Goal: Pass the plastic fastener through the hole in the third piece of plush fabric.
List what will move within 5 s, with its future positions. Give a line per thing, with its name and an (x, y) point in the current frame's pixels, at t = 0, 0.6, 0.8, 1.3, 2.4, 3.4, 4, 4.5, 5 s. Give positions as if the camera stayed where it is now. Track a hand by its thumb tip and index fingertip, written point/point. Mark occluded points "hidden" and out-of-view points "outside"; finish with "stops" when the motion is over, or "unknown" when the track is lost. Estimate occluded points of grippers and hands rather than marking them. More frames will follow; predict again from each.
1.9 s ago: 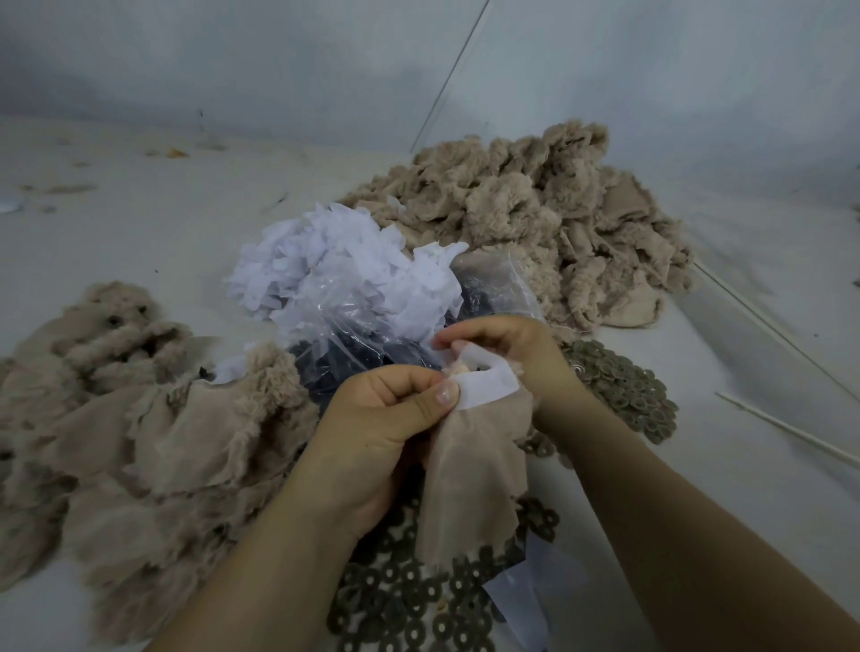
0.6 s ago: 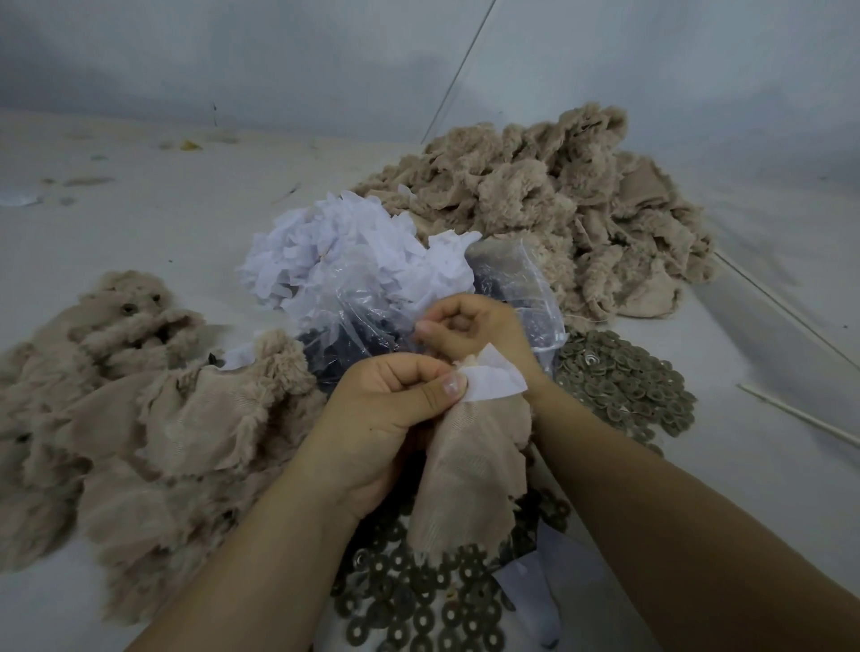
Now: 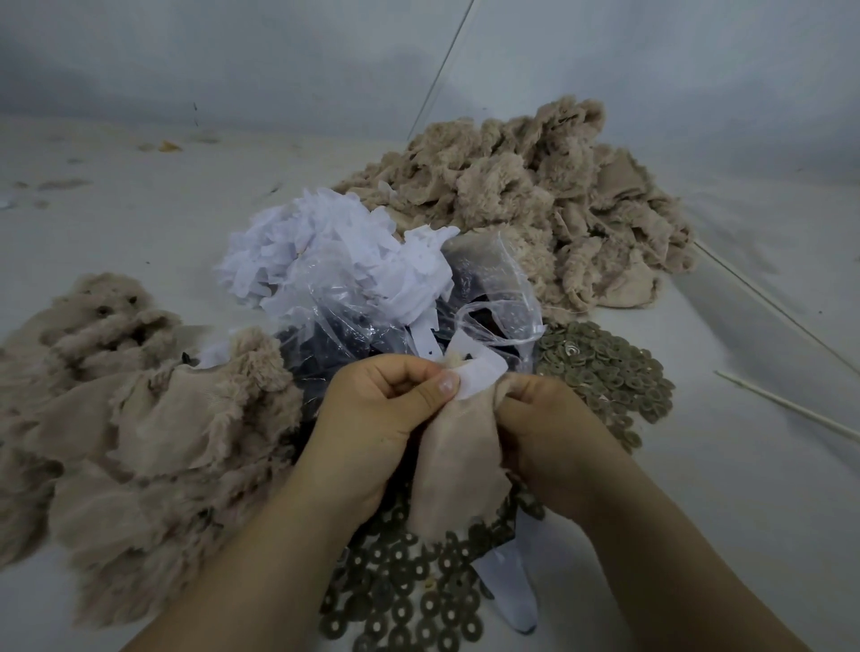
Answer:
left hand: (461, 382)/(462, 386) (460, 389)/(464, 391) (459, 394)/(464, 392) (464, 393)/(462, 398) (458, 390)/(459, 407) (445, 379)/(451, 386) (445, 375)/(450, 388) (458, 397)/(451, 385) (466, 399)/(457, 383)
right hand: (472, 410)/(461, 424) (471, 383)/(461, 369) (480, 383)/(464, 393) (449, 383)/(470, 413) (476, 384)/(475, 408) (462, 398)/(453, 393) (467, 394)/(455, 392) (469, 400)/(491, 438) (474, 391)/(463, 400)

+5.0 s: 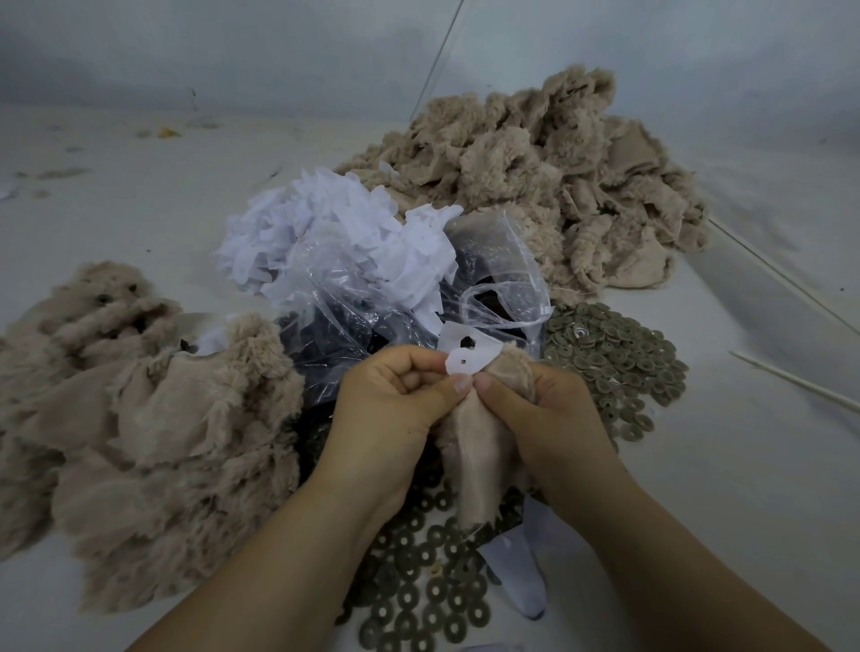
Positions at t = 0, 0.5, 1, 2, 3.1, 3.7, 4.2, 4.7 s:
beige plush fabric piece: (478, 434) (478, 437) (475, 441) (480, 439) (492, 431) (476, 436) (477, 431) (497, 434)
white fabric strip: (470, 351) (471, 356) (469, 362) (480, 367) (490, 357) stops
small black plastic fastener: hidden hidden hidden hidden hidden (468, 388) (472, 375) (481, 376)
left hand: (471, 383)/(462, 366) (459, 384)/(453, 368) (453, 387)/(451, 381) (475, 388)/(472, 399) (479, 388)/(478, 391) (459, 378)/(452, 395) (458, 377)/(448, 373) (470, 377)/(468, 368)
right hand: (479, 374)/(468, 383) (479, 382)/(462, 372) (473, 384)/(456, 380) (470, 371)/(484, 405) (484, 368)/(469, 389) (480, 373)/(494, 421) (480, 371)/(458, 375) (480, 373)/(458, 369)

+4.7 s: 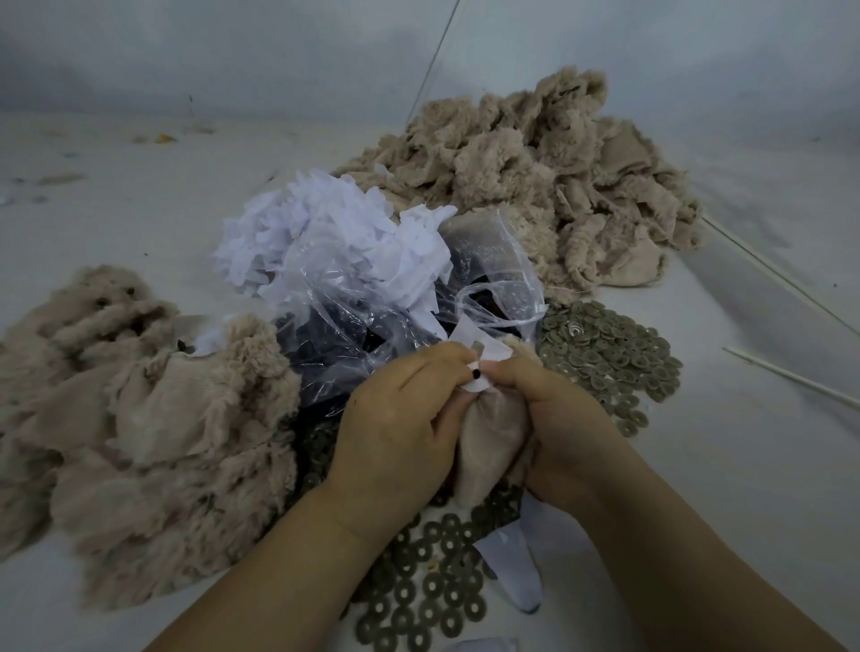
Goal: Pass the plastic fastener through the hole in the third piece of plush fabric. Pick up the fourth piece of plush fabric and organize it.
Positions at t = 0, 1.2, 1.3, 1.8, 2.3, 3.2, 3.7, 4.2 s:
beige plush fabric piece: (492, 430) (501, 443) (495, 445) (491, 444) (486, 442) (483, 431) (520, 396) (172, 282)
white fabric strip: (481, 352) (483, 353) (479, 352) (474, 357) (467, 372) (509, 376) (536, 378) hidden
left hand: (465, 374)/(462, 365) (475, 391)/(487, 384) (474, 389)/(481, 385) (485, 387)/(471, 382) (472, 378)/(468, 365) (463, 365)/(455, 363) (524, 368)/(522, 324) (221, 367)/(239, 332)
right hand: (475, 370)/(453, 367) (504, 346)/(500, 341) (486, 358)/(480, 355) (487, 368)/(474, 357) (479, 377)/(472, 354) (487, 360)/(471, 354) (501, 339)/(473, 310) (451, 346)/(435, 330)

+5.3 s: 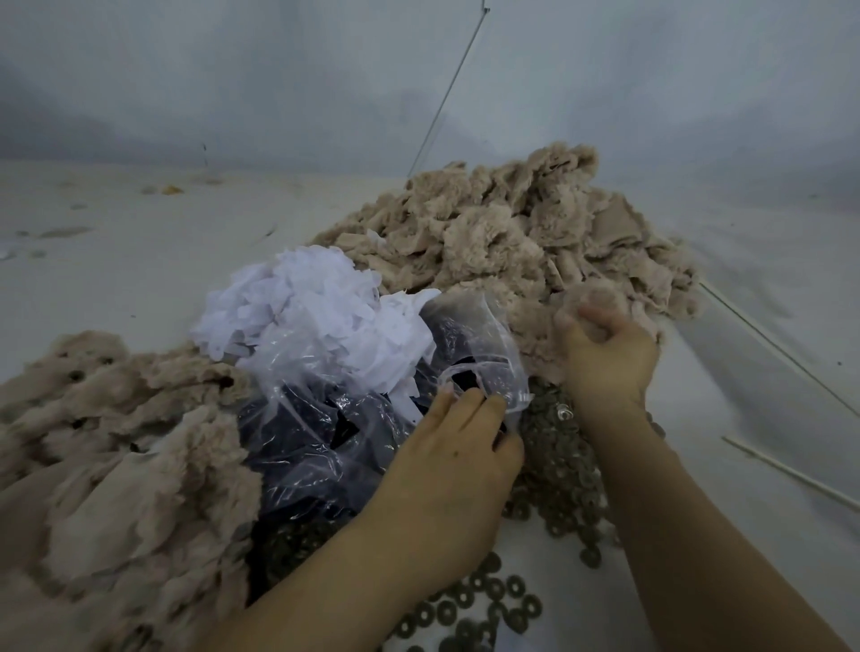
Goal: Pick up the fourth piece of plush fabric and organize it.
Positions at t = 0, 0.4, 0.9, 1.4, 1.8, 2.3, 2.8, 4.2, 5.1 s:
beige plush fabric piece: (601, 312) (521, 381) (444, 458) (436, 552) (450, 516) (451, 507) (443, 537) (426, 557) (435, 539)
left hand: (467, 484)/(495, 443) (509, 450)/(489, 381) (483, 499)/(464, 422) (432, 458)/(472, 473) (411, 457)/(441, 461) (411, 462)/(416, 430) (465, 485)/(434, 483) (424, 453)/(417, 477) (403, 447)/(415, 482)
right hand: (569, 315)/(578, 308) (580, 343)/(575, 333) (489, 445)/(472, 395) (458, 451)/(461, 464) (508, 420)/(478, 414) (475, 447)/(437, 436) (440, 460)/(396, 460) (435, 462)/(402, 445) (436, 454)/(402, 442)

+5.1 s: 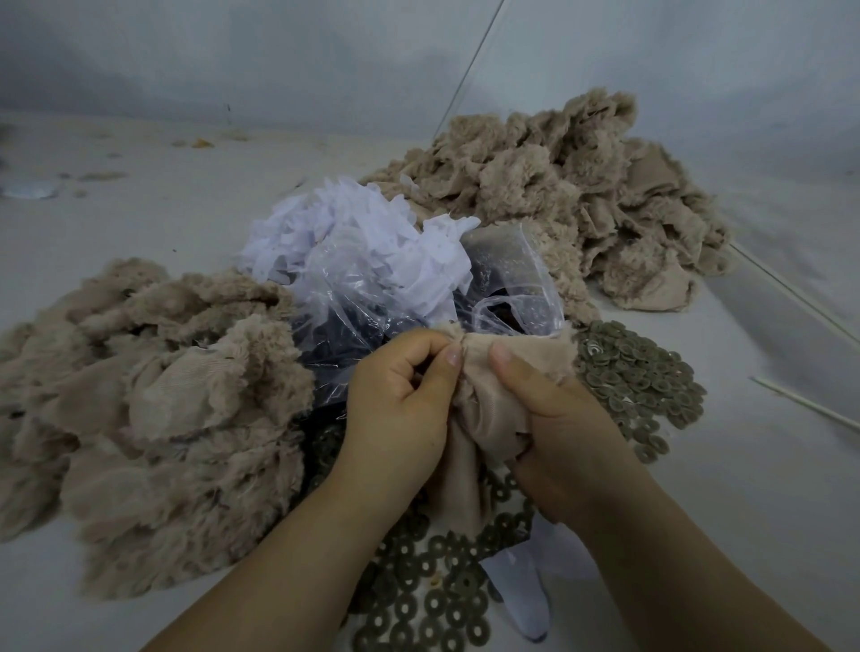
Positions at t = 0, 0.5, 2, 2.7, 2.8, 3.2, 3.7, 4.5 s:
beige plush fabric piece: (486, 414) (485, 421) (478, 424) (478, 431) (479, 431) (481, 430) (482, 437) (494, 431)
left hand: (450, 345)/(462, 376) (456, 340)/(462, 381) (452, 325)/(446, 368) (450, 342)/(454, 379) (466, 343)/(453, 384) (455, 346)/(454, 392) (456, 345)/(459, 390) (464, 344)/(470, 380)
right hand: (485, 345)/(447, 344) (481, 355)/(437, 355) (462, 360)/(425, 355) (485, 349)/(443, 350) (478, 355)/(440, 354) (478, 357)/(435, 363) (481, 363)/(431, 371) (502, 347)/(464, 355)

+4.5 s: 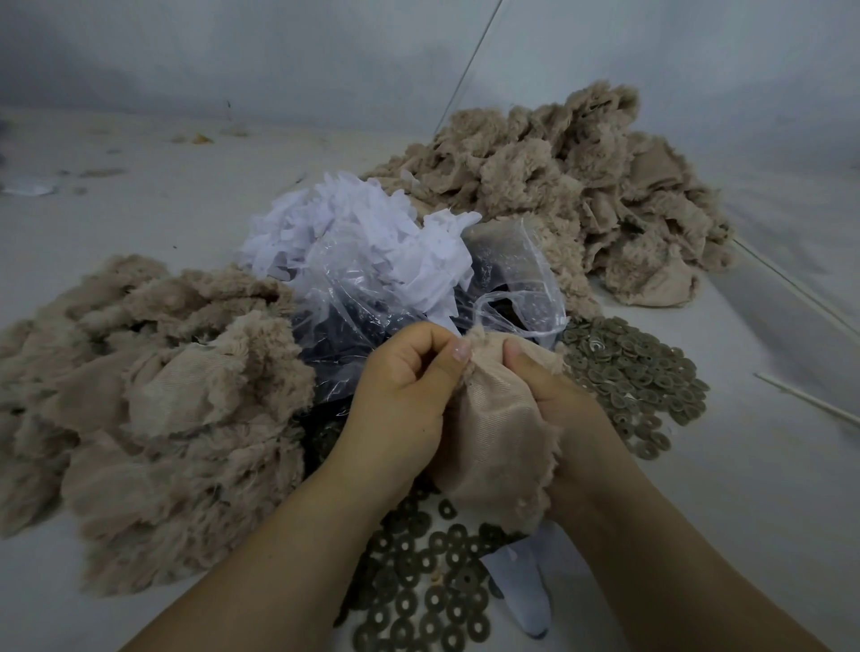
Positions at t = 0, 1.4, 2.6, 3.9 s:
beige plush fabric piece: (494, 428) (490, 422) (493, 428) (480, 416)
left hand: (464, 340)/(471, 376) (462, 350)/(462, 378) (464, 345)/(467, 376) (445, 339)/(451, 369)
right hand: (503, 343)/(464, 351) (486, 362)/(460, 359) (484, 371)/(440, 373) (499, 314)/(491, 326)

